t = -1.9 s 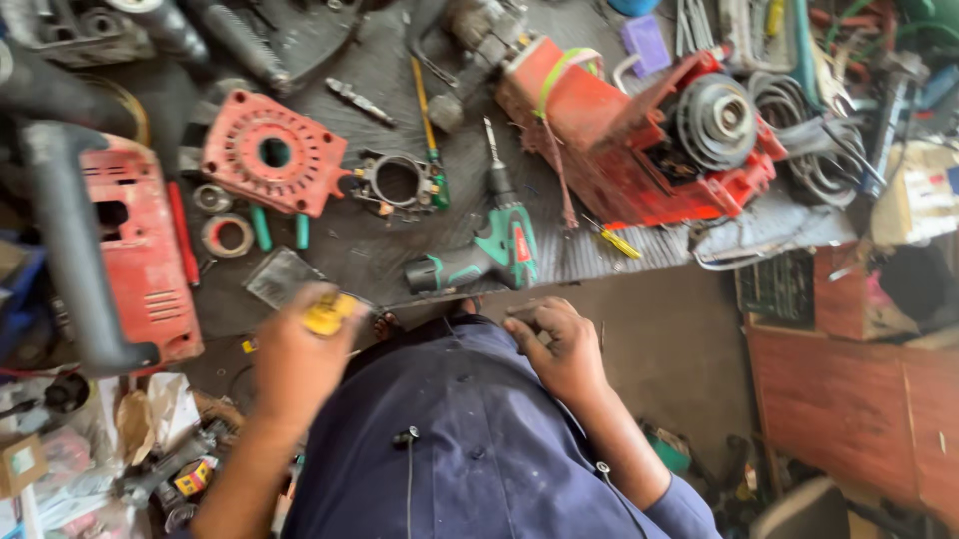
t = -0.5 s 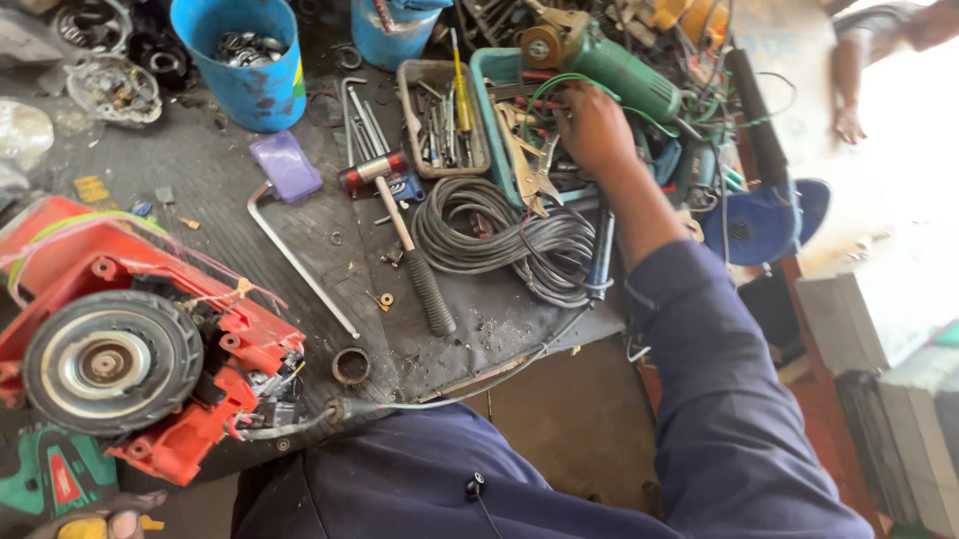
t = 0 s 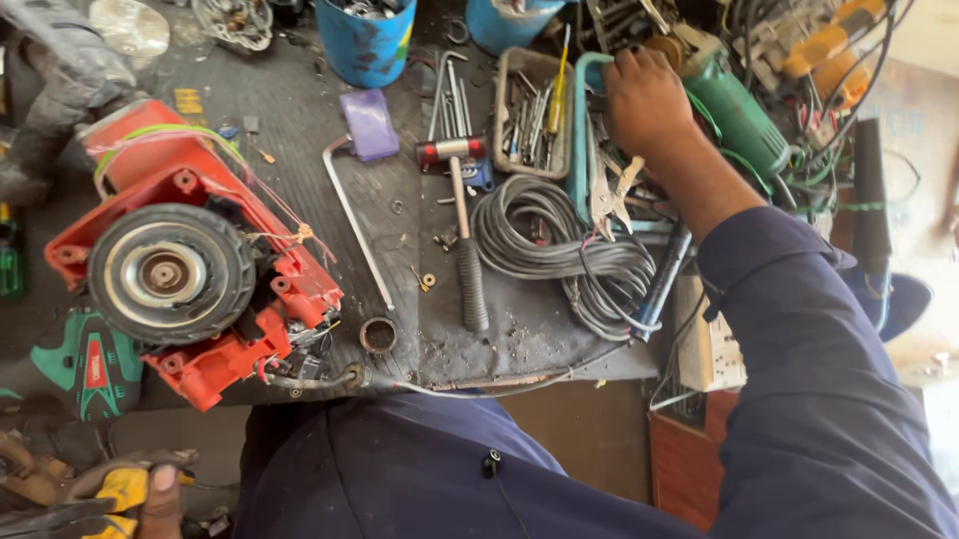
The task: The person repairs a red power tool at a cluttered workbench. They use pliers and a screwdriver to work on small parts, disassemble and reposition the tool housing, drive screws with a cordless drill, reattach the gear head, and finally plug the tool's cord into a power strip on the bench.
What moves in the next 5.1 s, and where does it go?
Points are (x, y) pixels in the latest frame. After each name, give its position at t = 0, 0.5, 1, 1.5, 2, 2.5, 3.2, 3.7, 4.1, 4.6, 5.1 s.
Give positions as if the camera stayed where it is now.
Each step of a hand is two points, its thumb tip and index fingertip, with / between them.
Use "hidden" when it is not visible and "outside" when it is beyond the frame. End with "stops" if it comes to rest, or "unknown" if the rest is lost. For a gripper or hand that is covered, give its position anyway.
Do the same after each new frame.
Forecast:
yellow-handled needle-nose pliers: (112, 502) (168, 511) (160, 479) (161, 455) (232, 469) (304, 428) (321, 445) (332, 437) (343, 432) (332, 436) (315, 452)
red-handled combination pliers: hidden hidden (653, 99) (815, 267) (494, 309) (463, 403) (424, 366) (418, 370) (438, 392) (445, 409) (440, 412)
left hand: (174, 447)/(165, 451) (222, 475)/(201, 473) (218, 451)/(203, 445) (222, 435)/(212, 429) (277, 449)/(262, 444) (332, 456)/(322, 438) (348, 482)/(358, 466) (358, 471)/(364, 462) (371, 469)/(355, 456) (354, 469)/(343, 408) (349, 482)/(352, 436)
right hand: (608, 99)/(611, 78) (614, 112)/(618, 92) (660, 93)/(654, 104) (827, 235)/(806, 212) (498, 373)/(505, 355) (445, 429)/(424, 393) (441, 367)/(451, 353) (440, 371)/(452, 362) (441, 403)/(443, 384) (438, 447)/(427, 435) (422, 445)/(435, 433)

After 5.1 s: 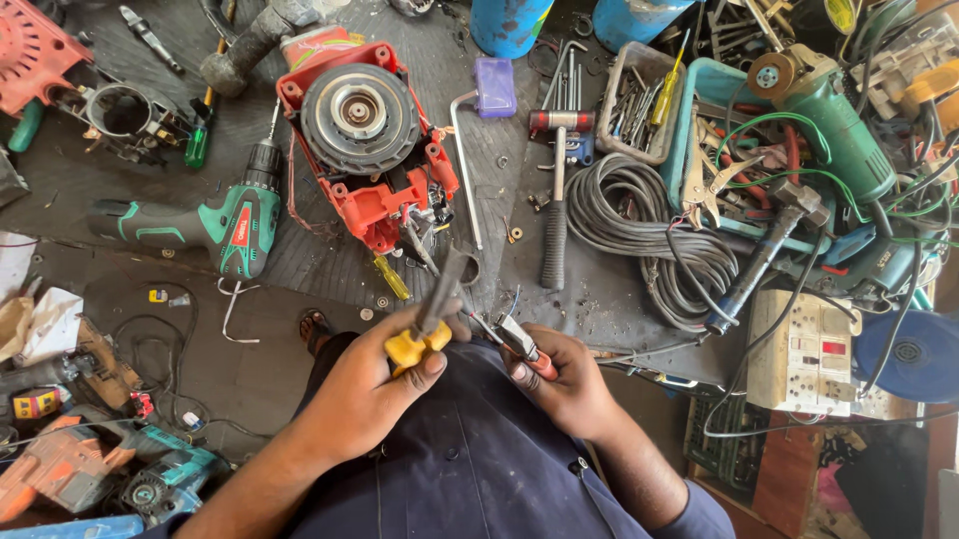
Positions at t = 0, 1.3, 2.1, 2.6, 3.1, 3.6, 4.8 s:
yellow-handled needle-nose pliers: (423, 329) (231, 294) (284, 356) (282, 363) (275, 365) (277, 365) (277, 375)
red-handled combination pliers: (526, 347) (400, 347) (370, 358) (361, 368) (366, 377) (365, 378) (372, 409)
short thin piece of wire: (485, 323) (314, 318) (310, 316) (305, 318) (302, 323) (302, 326) hidden
left hand: (449, 362)/(454, 329) (288, 331)/(271, 288) (284, 387)/(302, 353) (290, 385)/(287, 365) (277, 391)/(292, 372) (273, 390)/(297, 353) (256, 398)/(297, 400)
right hand: (505, 370)/(515, 369) (376, 366)/(383, 352) (344, 361)/(354, 364) (335, 381)/(343, 386) (337, 388)/(348, 395) (341, 388)/(351, 396) (331, 430)/(323, 432)

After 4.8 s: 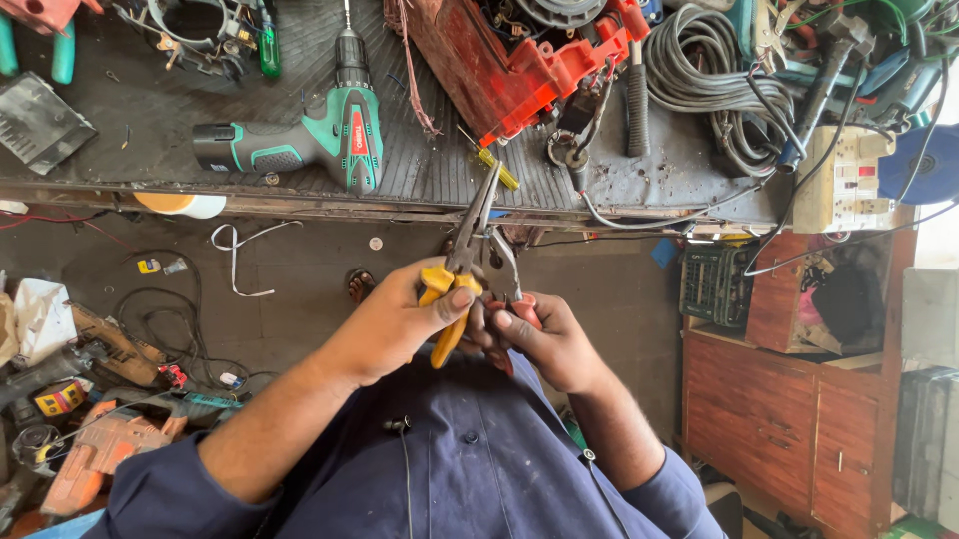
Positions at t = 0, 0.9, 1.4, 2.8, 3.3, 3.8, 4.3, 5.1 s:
yellow-handled needle-nose pliers: (457, 273) (513, 254) (628, 74) stops
red-handled combination pliers: (514, 296) (572, 301) (651, 274) (679, 145) stops
short thin piece of wire: hidden hidden hidden (582, 209) (502, 240) (447, 279) (396, 315) (439, 259)
left hand: (463, 290)/(479, 292) (523, 290)/(542, 230) (715, 159)/(723, 136) (583, 234)/(574, 238) (474, 273)/(465, 256) (375, 325)/(379, 297) (383, 323)/(388, 314) (437, 275)/(444, 240)
right hand: (501, 316)/(486, 322) (555, 312)/(558, 310) (635, 282)/(636, 285) (606, 229)/(611, 217) (510, 268)/(520, 220) (415, 320)/(420, 297) (411, 325)/(391, 310) (474, 242)/(455, 294)

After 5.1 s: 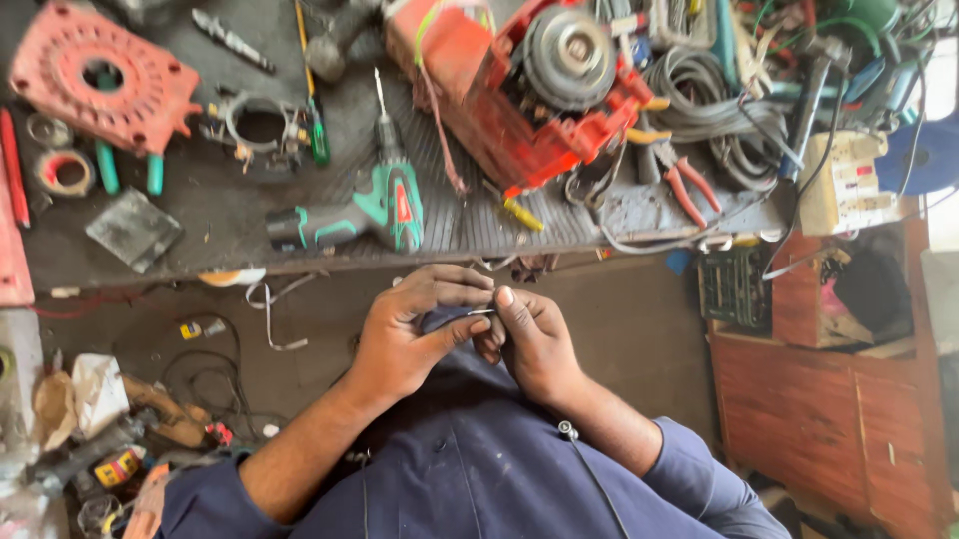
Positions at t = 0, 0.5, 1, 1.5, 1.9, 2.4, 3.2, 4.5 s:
large red power tool body: (509, 90) (509, 90) (491, 110) (449, 158) (443, 147) (443, 147) (443, 147) (434, 129)
short thin piece of wire: (481, 311) (477, 172) (413, 206) (362, 232) (329, 250) (330, 235) hidden (368, 215)
left hand: (483, 327)/(486, 296) (493, 177)/(490, 178) (339, 212)/(339, 216) (319, 248)/(319, 238) (299, 270)/(297, 260) (305, 239)/(296, 232) (422, 256)/(426, 223) (362, 222)/(344, 209)
right hand: (508, 292)/(496, 339) (636, 178)/(609, 178) (567, 156)/(583, 114) (430, 285)/(457, 252) (485, 229)/(500, 209) (431, 198)/(428, 178) (452, 224)/(447, 200) (456, 260)/(444, 213)

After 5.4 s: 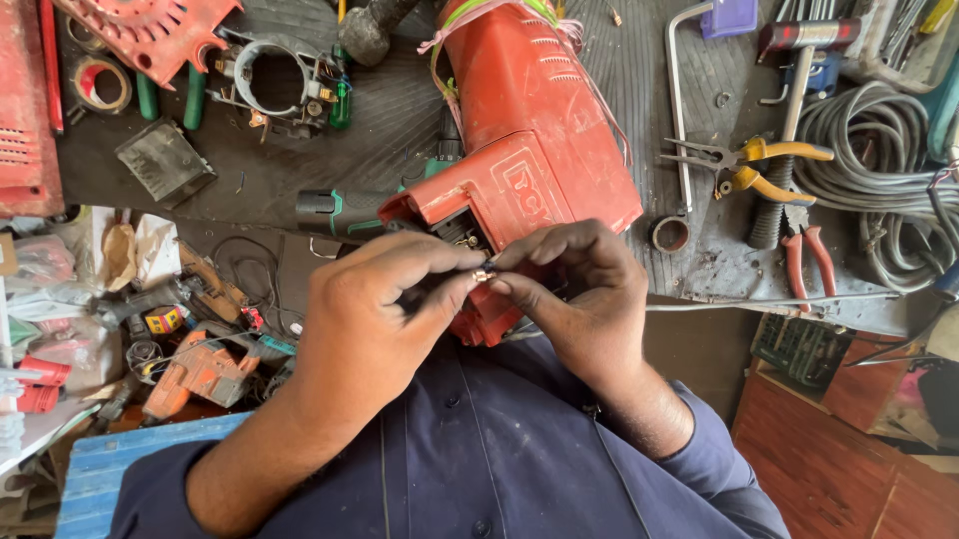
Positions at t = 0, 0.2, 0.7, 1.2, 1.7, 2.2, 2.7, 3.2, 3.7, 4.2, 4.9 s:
short thin piece of wire: (479, 275) (478, 278) (469, 280) (467, 272) (466, 264) (469, 252) hidden hidden hidden hidden hidden
left hand: (468, 276)/(470, 250) (466, 284)/(465, 265) (457, 295)/(453, 274) (460, 315)/(458, 288) (455, 283)/(450, 259) (429, 255)/(470, 220) (437, 263)/(472, 246) (471, 249)/(461, 233) (480, 224)/(472, 207) (488, 255)/(489, 229) (456, 264)/(468, 227)
right hand: (503, 280)/(533, 251) (502, 284)/(516, 239) (491, 288)/(493, 267) (473, 288)/(484, 269) (475, 270)/(490, 257) (480, 265)/(490, 250) (486, 252)/(492, 242) (499, 267)/(489, 246) (500, 238)/(501, 216) (510, 255)/(509, 226) (488, 291)/(519, 256)

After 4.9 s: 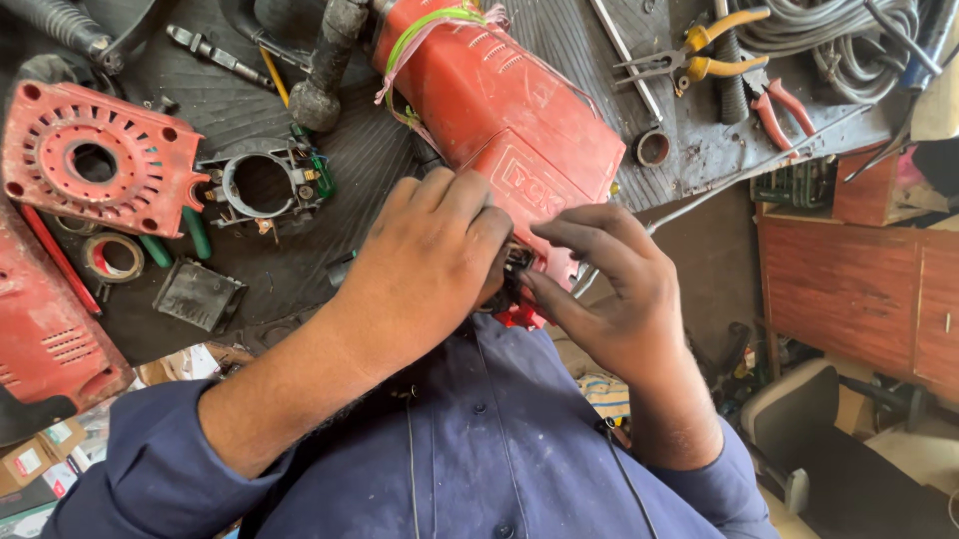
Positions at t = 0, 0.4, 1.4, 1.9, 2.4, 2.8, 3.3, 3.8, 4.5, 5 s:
large red power tool body: (509, 142) (509, 142) (509, 142) (509, 142) (494, 133) (495, 143) (516, 160) (522, 213) stops
green and grey cordless drill: (390, 253) (390, 253) (390, 253) (390, 253) (429, 195) (377, 268) (277, 331) (258, 326) (344, 342) (391, 408)
right hand: (532, 277)/(546, 237) (538, 249)/(543, 238) (523, 247)/(535, 232) (522, 258)/(521, 234) (503, 311)/(514, 217) (501, 303)/(484, 253) (496, 280)/(503, 243) (500, 279)/(510, 277) (498, 293)/(506, 285) (494, 292)/(502, 284)

